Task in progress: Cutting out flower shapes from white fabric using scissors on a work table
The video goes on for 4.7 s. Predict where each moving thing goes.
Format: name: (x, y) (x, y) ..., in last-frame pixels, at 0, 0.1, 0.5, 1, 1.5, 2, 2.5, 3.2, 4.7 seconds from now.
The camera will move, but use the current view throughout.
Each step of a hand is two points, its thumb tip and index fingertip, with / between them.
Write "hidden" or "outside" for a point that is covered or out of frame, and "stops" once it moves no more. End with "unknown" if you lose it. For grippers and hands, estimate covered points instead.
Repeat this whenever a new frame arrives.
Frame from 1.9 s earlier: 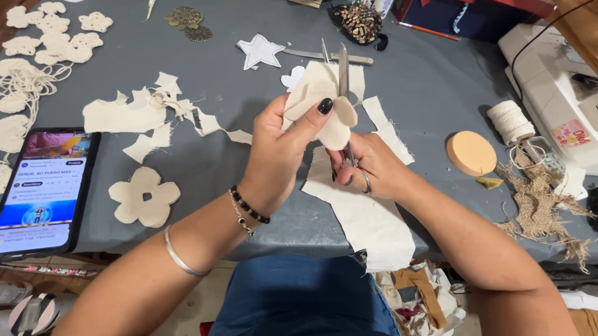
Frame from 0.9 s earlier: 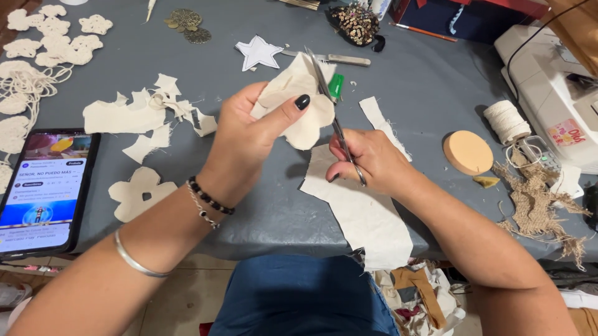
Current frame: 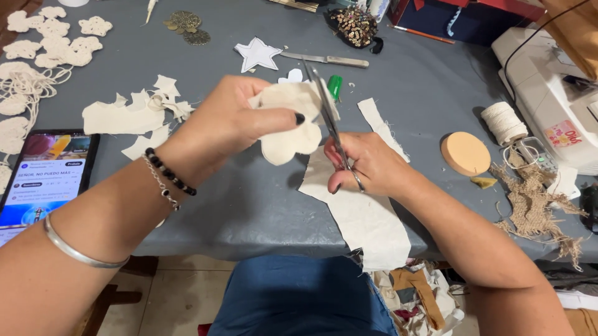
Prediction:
metal scissors: (331, 123) (331, 122) (328, 122) (322, 138) (326, 148) (414, 100) (387, 91) (410, 82) (327, 122)
cream fabric flower template: (290, 126) (292, 129) (289, 128) (260, 121) (245, 122) (292, 136) (322, 127) (338, 92) (269, 32)
white fabric piece cut into a flower: (301, 105) (301, 113) (300, 108) (269, 106) (260, 110) (312, 130) (334, 121) (347, 78) (271, 16)
left hand: (295, 123)/(290, 131) (295, 131)/(291, 137) (292, 127)/(279, 137) (262, 129)/(248, 125) (254, 114)/(262, 122) (296, 134)/(288, 120) (318, 128)/(310, 103) (335, 113)/(352, 105) (289, 53)/(285, 25)
right hand: (328, 185)/(342, 163) (329, 185)/(344, 163) (328, 182)/(343, 163) (321, 191)/(345, 168) (353, 213)/(355, 180) (353, 151)/(368, 115) (345, 125)/(369, 118) (355, 110)/(382, 110) (325, 175)/(333, 168)

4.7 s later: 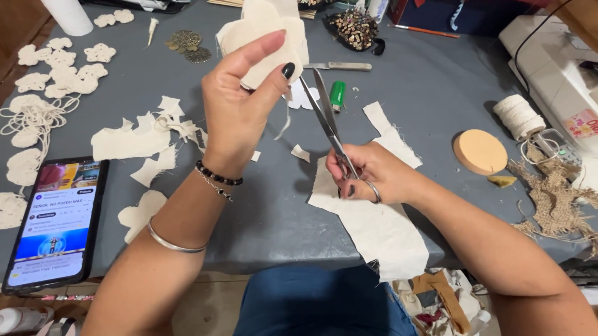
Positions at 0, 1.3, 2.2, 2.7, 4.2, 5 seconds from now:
metal scissors: (332, 133) (343, 121) (344, 121) (370, 97) (397, 86) (393, 87)
cream fabric flower template: (266, 49) (295, 71) (302, 76) (342, 77) (327, 106) (324, 95)
white fabric piece cut into a flower: (266, 33) (308, 58) (313, 62) (344, 65) (339, 102) (333, 91)
left hand: (287, 68)/(281, 40) (314, 100)/(319, 74) (316, 103)/(325, 83) (342, 127)/(349, 75) (329, 128)/(338, 120) (324, 117)/(331, 89)
right hand: (333, 188)/(341, 179) (328, 173)/(349, 160) (334, 175)/(347, 161) (358, 154)/(359, 152) (355, 140)/(363, 100) (350, 129)/(357, 116)

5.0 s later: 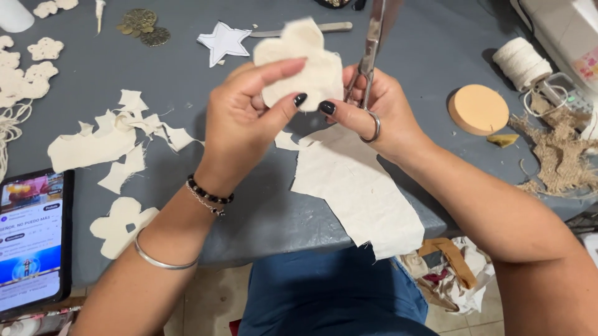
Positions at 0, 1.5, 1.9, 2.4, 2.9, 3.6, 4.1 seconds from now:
metal scissors: (371, 51) (316, 99) (316, 98) (316, 96) (314, 94) (309, 95) (314, 102)
cream fabric flower template: (292, 71) (266, 55) (255, 43) (247, 36) (246, 33) (244, 60) (273, 93)
white fabric piece cut into a flower: (301, 65) (280, 46) (270, 38) (262, 30) (258, 27) (257, 53) (279, 75)
left hand: (293, 98)/(298, 63) (287, 86)/(272, 45) (277, 79)/(260, 33) (264, 72)/(254, 21) (260, 70)/(256, 19) (264, 66)/(242, 35) (279, 78)/(275, 83)
right hand: (326, 106)/(334, 90) (313, 166)/(320, 151) (307, 158)/(327, 149) (310, 157)/(335, 143) (310, 156)/(336, 142) (310, 162)/(335, 145) (311, 165)/(331, 148)

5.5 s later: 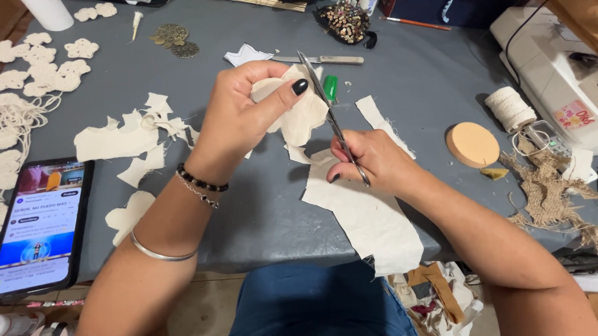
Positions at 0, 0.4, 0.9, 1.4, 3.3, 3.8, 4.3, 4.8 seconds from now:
metal scissors: (332, 117) (332, 120) (331, 120) (332, 122) (350, 123) (340, 127) (369, 125) (377, 90)
cream fabric flower template: (292, 107) (281, 101) (286, 117) (286, 122) (158, 159) (222, 201) (338, 118) (317, 120)
white fabric piece cut into a flower: (295, 98) (283, 101) (287, 116) (288, 122) (160, 161) (224, 202) (340, 119) (320, 122)
left hand: (300, 84)/(301, 90) (292, 76)/(293, 75) (303, 94)/(302, 96) (306, 103)/(308, 107) (158, 141)/(164, 137) (204, 200)/(211, 159) (326, 114)/(331, 95) (311, 114)/(311, 80)
right hand: (324, 174)/(351, 158) (325, 175)/(352, 159) (328, 183)/(348, 162) (328, 178)/(350, 162) (320, 152)/(349, 124) (321, 166)/(340, 133) (339, 138)/(342, 98) (351, 118)/(337, 111)

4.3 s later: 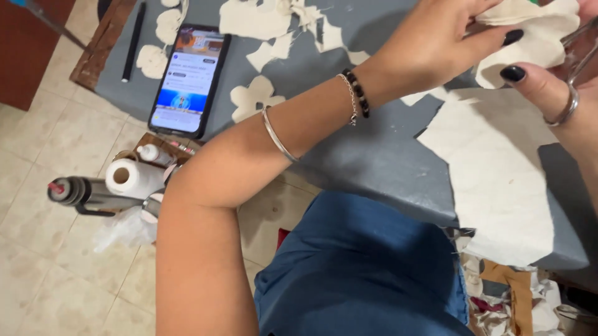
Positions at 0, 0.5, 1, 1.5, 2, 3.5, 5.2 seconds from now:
metal scissors: (577, 61) outside outside outside (592, 7) outside (566, 59)
cream fabric flower template: (528, 39) (478, 43) (470, 42) (466, 47) (471, 41) (334, 32) (256, 103)
white fabric piece cut into a flower: (531, 42) (495, 41) (496, 42) (492, 46) (498, 40) (520, 34) (484, 78)
left hand: (512, 30)/(537, 1) (494, 22)/outside (505, 10)/outside (502, 17)/outside (499, 16)/outside (341, 15)/(300, 45) unknown
right hand: (515, 70)/(554, 8) (548, 44)/(529, 30) (541, 49)/(526, 34) (508, 69)/(526, 49) (515, 58)/(525, 51) (529, 51)/(544, 53) (505, 85)/(526, 69)

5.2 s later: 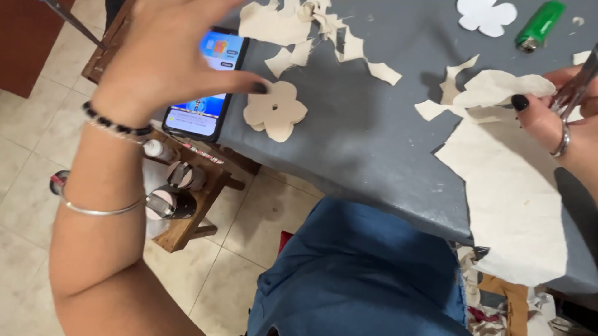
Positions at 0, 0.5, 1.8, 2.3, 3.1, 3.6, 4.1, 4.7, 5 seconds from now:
metal scissors: (584, 77) (570, 105) outside outside outside outside outside outside outside
white fabric piece cut into a flower: (500, 91) (498, 106) (555, 49) (545, 39) (582, 32) (589, 39) outside (587, 34) (575, 42)
right hand: (520, 99)/(542, 84) (529, 113)/(523, 115) (544, 74)/(577, 67) (555, 58)/(569, 50) (566, 61)/(592, 46) (584, 49)/outside outside outside outside/(591, 47)

